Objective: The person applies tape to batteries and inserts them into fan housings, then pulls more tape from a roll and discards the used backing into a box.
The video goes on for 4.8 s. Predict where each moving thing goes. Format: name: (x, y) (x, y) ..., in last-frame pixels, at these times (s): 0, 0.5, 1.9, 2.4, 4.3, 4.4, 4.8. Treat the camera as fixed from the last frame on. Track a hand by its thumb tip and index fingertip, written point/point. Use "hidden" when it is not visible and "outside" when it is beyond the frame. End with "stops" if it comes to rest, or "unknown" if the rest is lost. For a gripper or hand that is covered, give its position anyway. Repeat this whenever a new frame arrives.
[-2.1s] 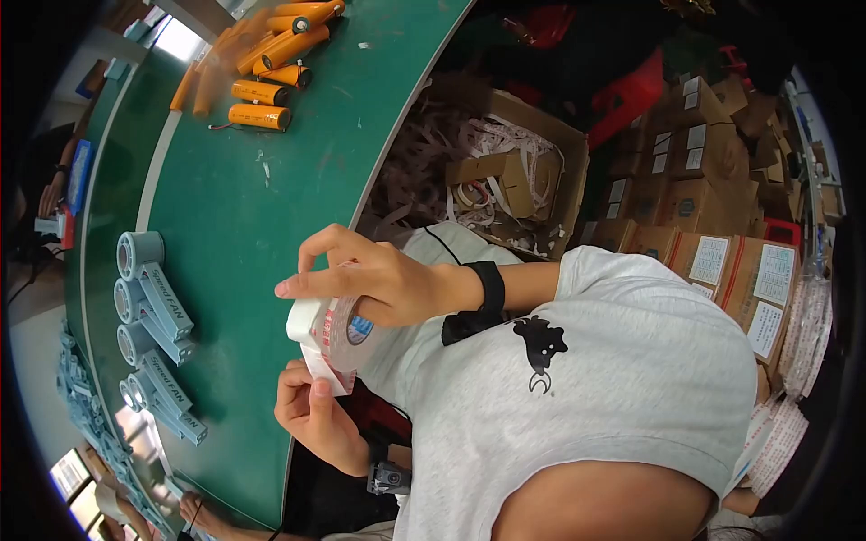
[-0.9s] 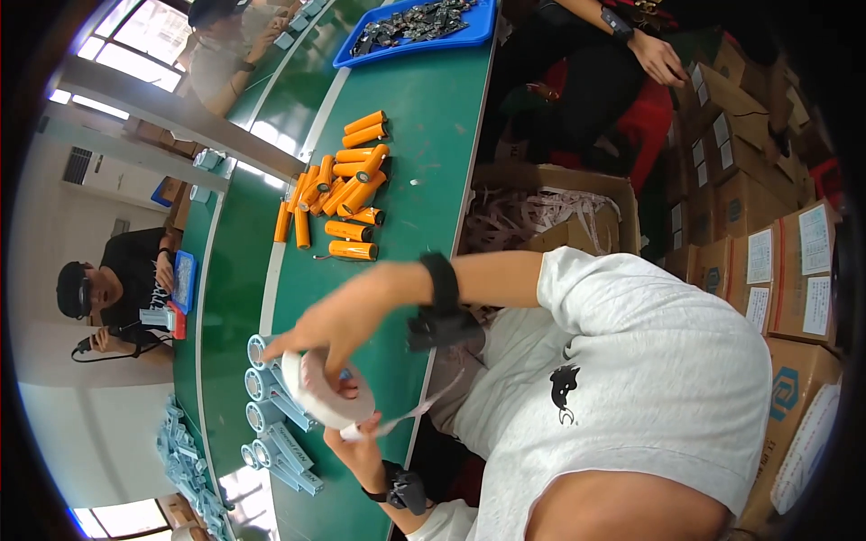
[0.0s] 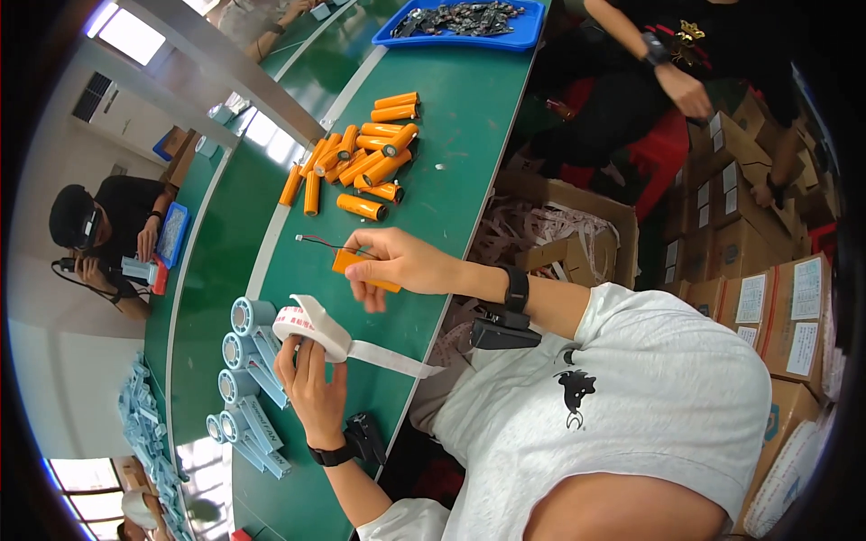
white double-sided tape roll: (313, 329) (317, 336) (351, 322) stops
orange battery: (367, 270) (327, 304) (385, 265) (370, 369) (340, 443) (347, 433) (222, 246)
light blue fan housing: (260, 331) (260, 331) (260, 331) (355, 408) (332, 444) (338, 434) (209, 261)
left hand: (330, 365)/(318, 338) (333, 362)/(322, 340) (274, 291)/(256, 273) (316, 410)/(301, 410) (357, 433)/(324, 410) (359, 433)/(325, 406) (199, 297)/(176, 274)
right hand: (347, 278)/(343, 278) (324, 320)/(325, 309) (366, 274)/(349, 254) (384, 358)/(361, 340) (378, 416)/(366, 416) (376, 418)/(363, 416) (346, 206)/(330, 206)

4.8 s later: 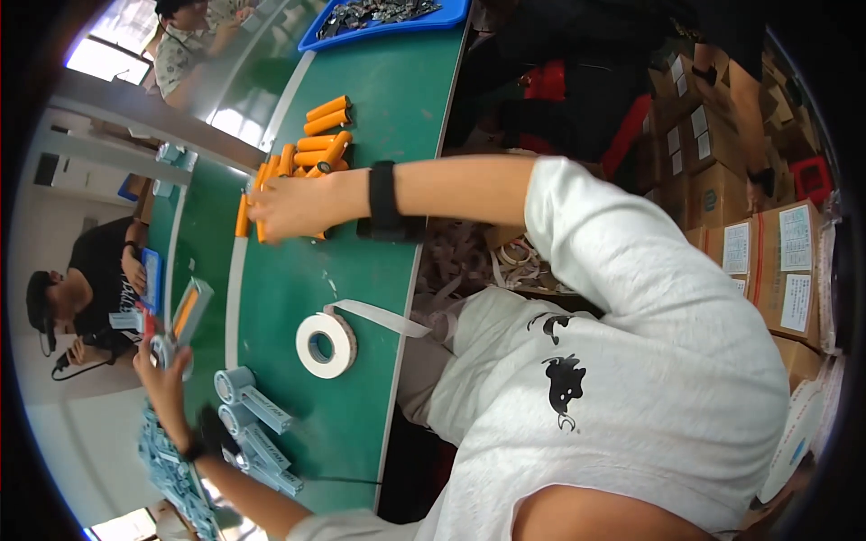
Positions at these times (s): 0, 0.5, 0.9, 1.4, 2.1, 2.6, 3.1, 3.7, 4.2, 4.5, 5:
white double-sided tape roll: (325, 345) (325, 345) (290, 372) (285, 379) (300, 380) (262, 438) (275, 410) (294, 351) stops
orange battery: (185, 311) (199, 278) (199, 278) (199, 278) (199, 278) (199, 278) hidden hidden hidden hidden hidden
orange battery: hidden (278, 265) (293, 308) (324, 353) (316, 328) (353, 319) (269, 378) (232, 244) (303, 339) (307, 382) (329, 428)
light blue fan housing: (179, 327) (180, 276) (180, 276) (180, 276) (180, 276) (180, 276) (180, 276) (180, 276) (180, 276) (180, 276) hidden
light blue fan housing: (249, 396) (249, 396) (249, 396) (249, 396) (249, 396) (249, 396) (249, 396) (249, 396) (298, 428) (325, 440) (325, 436)
left hand: (184, 355)/(158, 340) (336, 381)/(293, 349) (319, 379)/(289, 369) (309, 366)/(287, 357) (332, 400)/(308, 389) (297, 428)/(271, 435) (313, 410)/(287, 406) (308, 363)/(290, 347) (284, 412)/(256, 404) (320, 458)/(292, 449) (334, 442)/(323, 435)
right hand: (289, 238)/(274, 242) (291, 284)/(260, 264) (300, 327)/(277, 309) (324, 375)/(302, 348) (314, 359)/(328, 339) (363, 359)/(354, 335) (255, 390)/(251, 381) (216, 223)/(196, 222) (313, 356)/(286, 336) (317, 392)/(286, 377) (342, 438)/(324, 438)

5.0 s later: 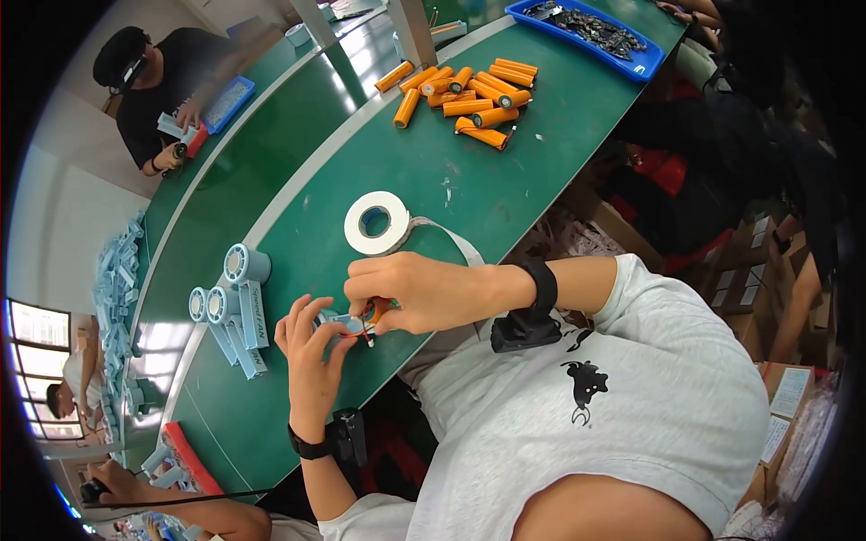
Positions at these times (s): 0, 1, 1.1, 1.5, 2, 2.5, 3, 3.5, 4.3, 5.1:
white double-sided tape roll: (377, 223) (377, 223) (377, 223) (377, 223) (377, 223) (377, 223) (377, 223) (377, 223) (377, 223) (340, 223)
orange battery: (377, 311) (341, 306) (339, 306) (328, 304) (330, 314) (331, 323) (418, 236) (482, 102) (406, 74) (406, 74)
light blue fan housing: (341, 325) (345, 323) (345, 315) (338, 314) (320, 316) (330, 322) (371, 235) (452, 92) (409, 59) (409, 59)
light blue fan housing: hidden (238, 193) (238, 193) (238, 193) (238, 193) (238, 193) (238, 193) (279, 122) (282, 320) (282, 320)
light blue fan housing: hidden (224, 192) (224, 192) (224, 192) (224, 192) (224, 192) (224, 192) (258, 120) (255, 327) (255, 327)
left hand: (344, 337)/(339, 323) (359, 333)/(351, 315) (361, 335)/(357, 319) (363, 330)/(353, 329) (346, 325)/(342, 333) (345, 329)/(336, 325) (328, 292)/(318, 212) (284, 145)/(251, 144) (372, 276)/(328, 231) (365, 248)/(348, 226)
right hand: (381, 331)/(366, 317) (375, 328)/(372, 319) (384, 323)/(378, 313) (423, 317)/(413, 309) (396, 322)/(395, 313) (391, 317)/(378, 315) (396, 298)/(363, 264) (434, 173)/(406, 147) (410, 84)/(403, 78) (410, 233)/(416, 227)

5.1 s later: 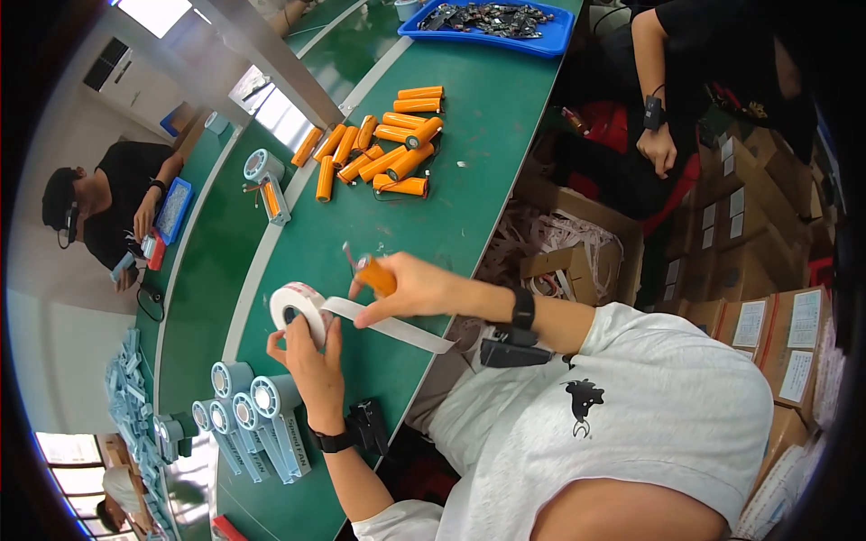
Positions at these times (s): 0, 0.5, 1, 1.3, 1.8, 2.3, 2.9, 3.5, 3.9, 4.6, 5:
white double-sided tape roll: (300, 315) (215, 349) (258, 322) (247, 331) (285, 321) (327, 310) (336, 299) stops
orange battery: (376, 276) (358, 323) (358, 355) (353, 347) (280, 298) (318, 152) (369, 272) (341, 388) (349, 405) (337, 384) (233, 201)
light blue fan housing: (277, 419) (277, 419) (277, 419) (277, 419) (277, 419) (277, 419) (281, 413) (337, 391) (326, 402) (313, 389) (219, 202)
light blue fan housing: (175, 436) (175, 436) (175, 436) (175, 436) (175, 436) (175, 436) (175, 436) (175, 436) (175, 436) (175, 436) (194, 307)
light blue fan housing: (161, 438) (161, 438) (161, 438) (161, 438) (161, 438) (161, 438) (161, 438) (161, 438) (161, 438) (161, 438) (177, 302)
left hand: (332, 329)/(309, 314) (257, 348)/(213, 326) (339, 346)/(257, 297) (325, 331)/(253, 304) (314, 331)/(296, 313) (350, 329)/(334, 311) (277, 401)/(258, 367) (339, 408)/(324, 388) (328, 389)/(320, 389) (294, 405)/(248, 359) (191, 346)/(171, 324)
right hand: (362, 311)/(368, 300) (371, 349)/(365, 329) (367, 366)/(340, 342) (366, 352)/(349, 336) (286, 301)/(289, 285) (302, 135)/(291, 138) (360, 277)/(338, 258) (346, 378)/(331, 363) (361, 386)/(361, 377) (373, 383)/(338, 371) (238, 231)/(234, 222)

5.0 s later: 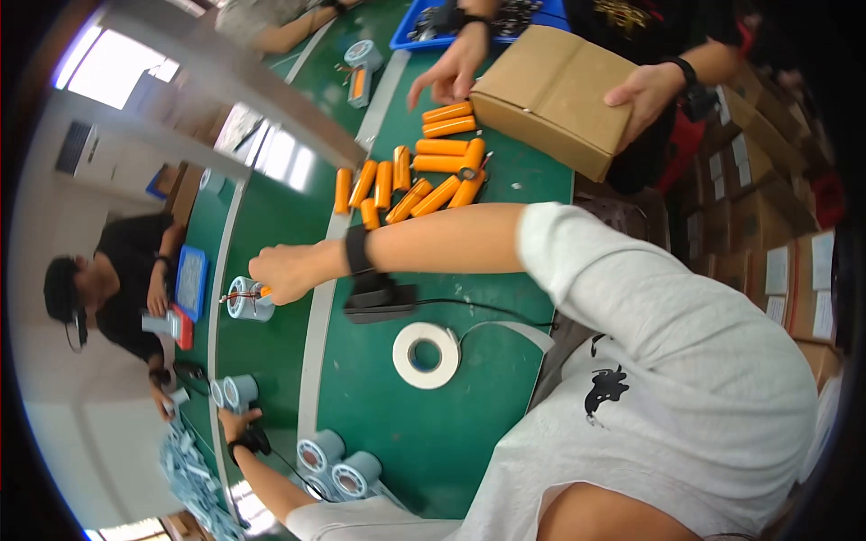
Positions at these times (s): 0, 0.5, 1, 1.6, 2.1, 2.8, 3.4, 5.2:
white double-sided tape roll: (426, 354) (426, 354) (426, 354) (359, 391) (287, 519) (339, 440) (358, 418) (401, 365)
orange battery: (267, 291) (346, 198) (346, 198) (346, 198) (346, 198) (346, 198) (346, 198) hidden
orange battery: (472, 158) (474, 161) (476, 164) (457, 359) (413, 358) (417, 402) (362, 374) (448, 262)
light blue fan housing: (253, 298) (331, 213) stops
light blue fan housing: (241, 394) (366, 483) (425, 479) (425, 479) (425, 479) (425, 479) (425, 479) hidden
light blue fan housing: (221, 394) (323, 493) (383, 495) stops
left hand: (248, 430)/(218, 414) (377, 503)/(319, 501) (439, 388)/(401, 370) (389, 395)/(347, 392) (300, 486)/(260, 500) (373, 422)/(338, 419) (389, 407)/(359, 409) (382, 425)/(340, 405)
right hand: (276, 315)/(266, 305) (429, 167)/(413, 163) (473, 188)/(456, 169) (454, 387)/(424, 366) (410, 359)/(371, 365) (421, 433)/(375, 398) (343, 382)/(328, 359) (445, 284)/(415, 256)

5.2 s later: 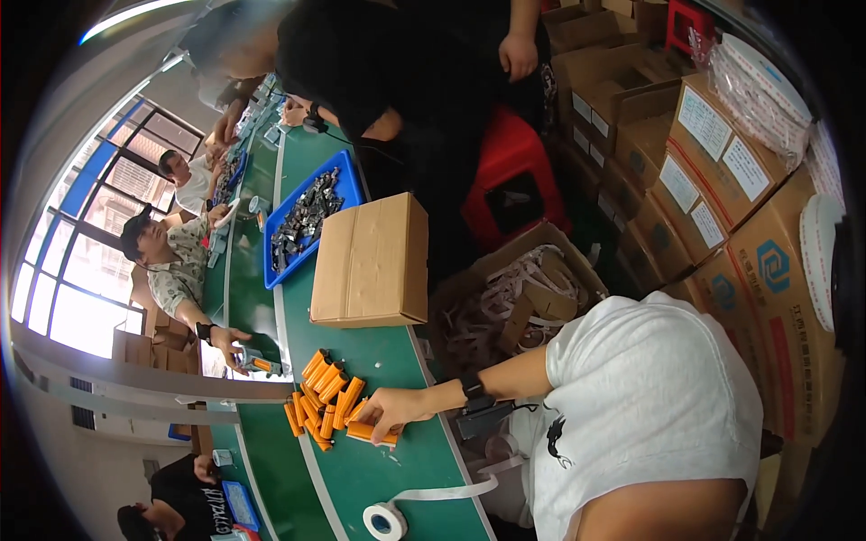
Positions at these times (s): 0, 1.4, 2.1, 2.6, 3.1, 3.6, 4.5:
white double-sided tape roll: (384, 522) (384, 522) (384, 522) (384, 522) (384, 522) (384, 522) (352, 525)
orange battery: (372, 434) (400, 513) (428, 508) (444, 505) (389, 532) hidden hidden
orange battery: (364, 413) (364, 413) (364, 413) (364, 413) (364, 413) (364, 413) (395, 421)
light blue fan housing: hidden (402, 538) outside outside outside (287, 504) (272, 495)
left hand: outside (438, 535)/(421, 524) (421, 530)/(417, 532) (423, 534)/(412, 531) outside (306, 520)/(284, 515) (378, 516)/(361, 519)
right hand: (376, 449)/(355, 436) (411, 519)/(382, 513) (442, 509)/(431, 514) (448, 505)/(427, 515) (417, 474)/(393, 470) (482, 521)/outside (389, 431)/(373, 423)

